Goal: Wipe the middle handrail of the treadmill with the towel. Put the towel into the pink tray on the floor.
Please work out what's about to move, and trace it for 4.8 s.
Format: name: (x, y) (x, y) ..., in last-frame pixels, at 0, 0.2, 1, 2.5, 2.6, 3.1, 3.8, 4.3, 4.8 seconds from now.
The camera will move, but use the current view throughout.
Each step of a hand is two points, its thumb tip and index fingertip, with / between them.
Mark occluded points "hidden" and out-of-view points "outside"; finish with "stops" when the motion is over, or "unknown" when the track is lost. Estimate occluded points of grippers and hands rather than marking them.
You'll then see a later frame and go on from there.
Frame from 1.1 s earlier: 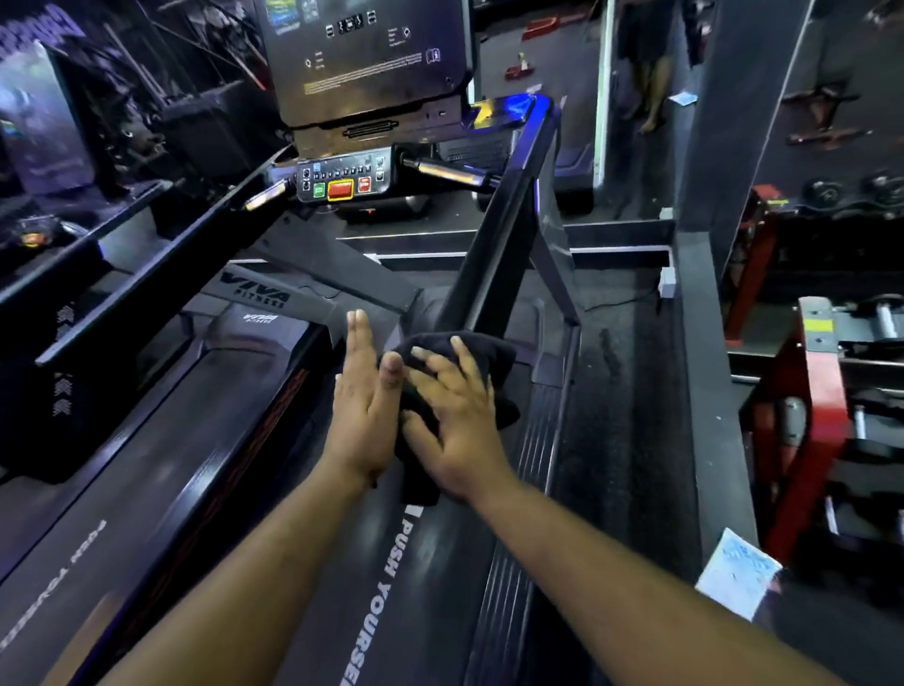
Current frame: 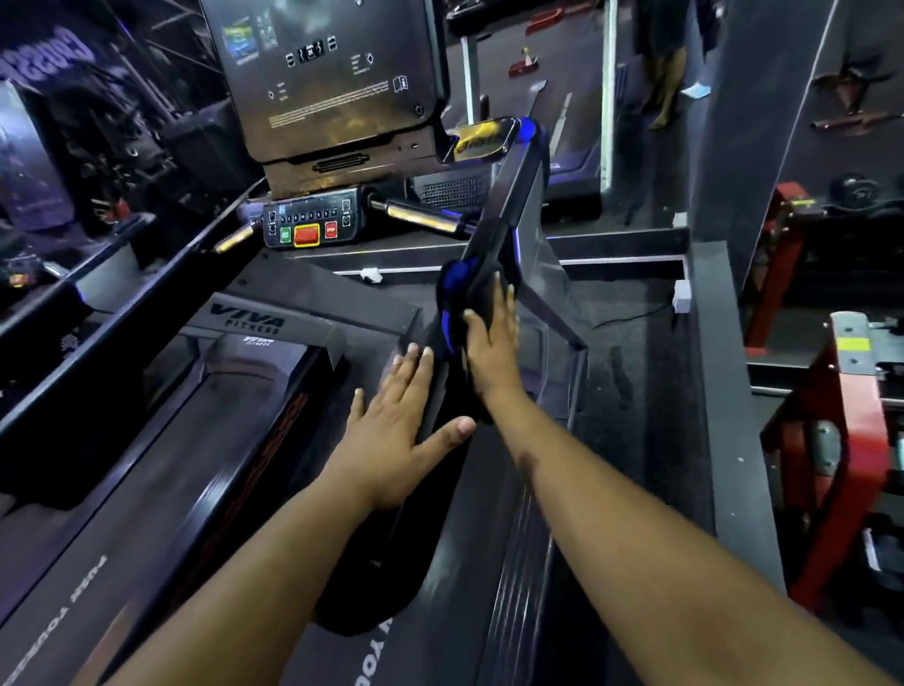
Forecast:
dark blue towel: (470, 314) (449, 322) (485, 248) outside outside outside hidden hidden hidden
left hand: (464, 423)/(424, 349) (459, 412)/(415, 347) (464, 412)/(420, 344) outside outside outside unknown
right hand: (466, 315)/(495, 281) (441, 354)/(464, 300) (475, 249)/(479, 222) outside outside outside unknown

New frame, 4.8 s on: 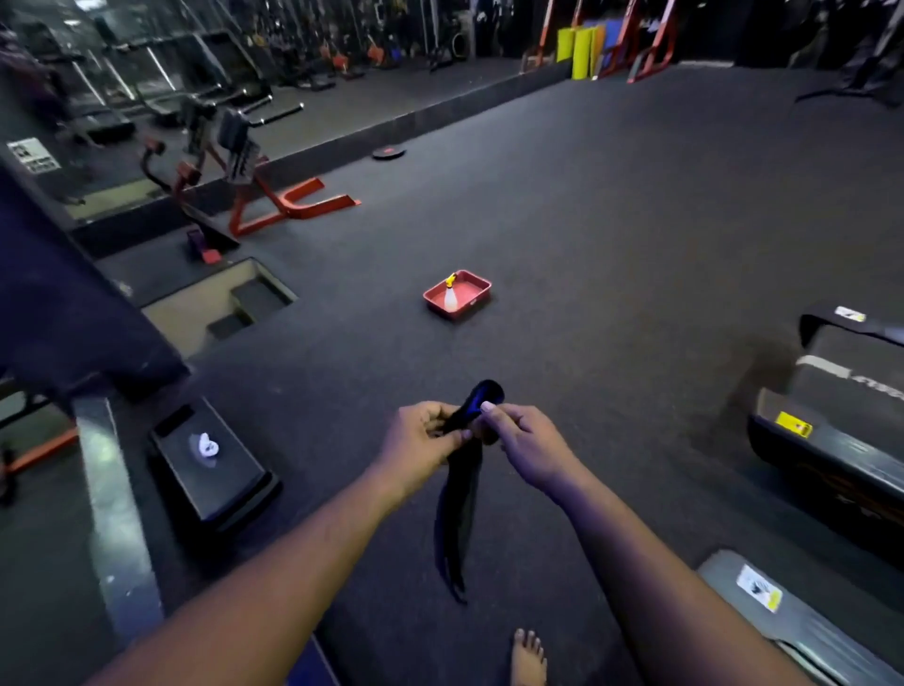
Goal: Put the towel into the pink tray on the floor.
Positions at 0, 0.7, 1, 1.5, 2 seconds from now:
dark blue towel: (463, 474) (521, 268) (526, 250) (519, 199) (495, 192)
left hand: (466, 442)/(465, 423) (507, 239)/(511, 251) (516, 236)/(513, 240) (510, 196)/(507, 190) (487, 189)/(486, 190)
right hand: (481, 408)/(476, 436) (513, 227)/(515, 238) (538, 236)/(548, 237) (536, 190)/(528, 186) (506, 183)/(501, 184)

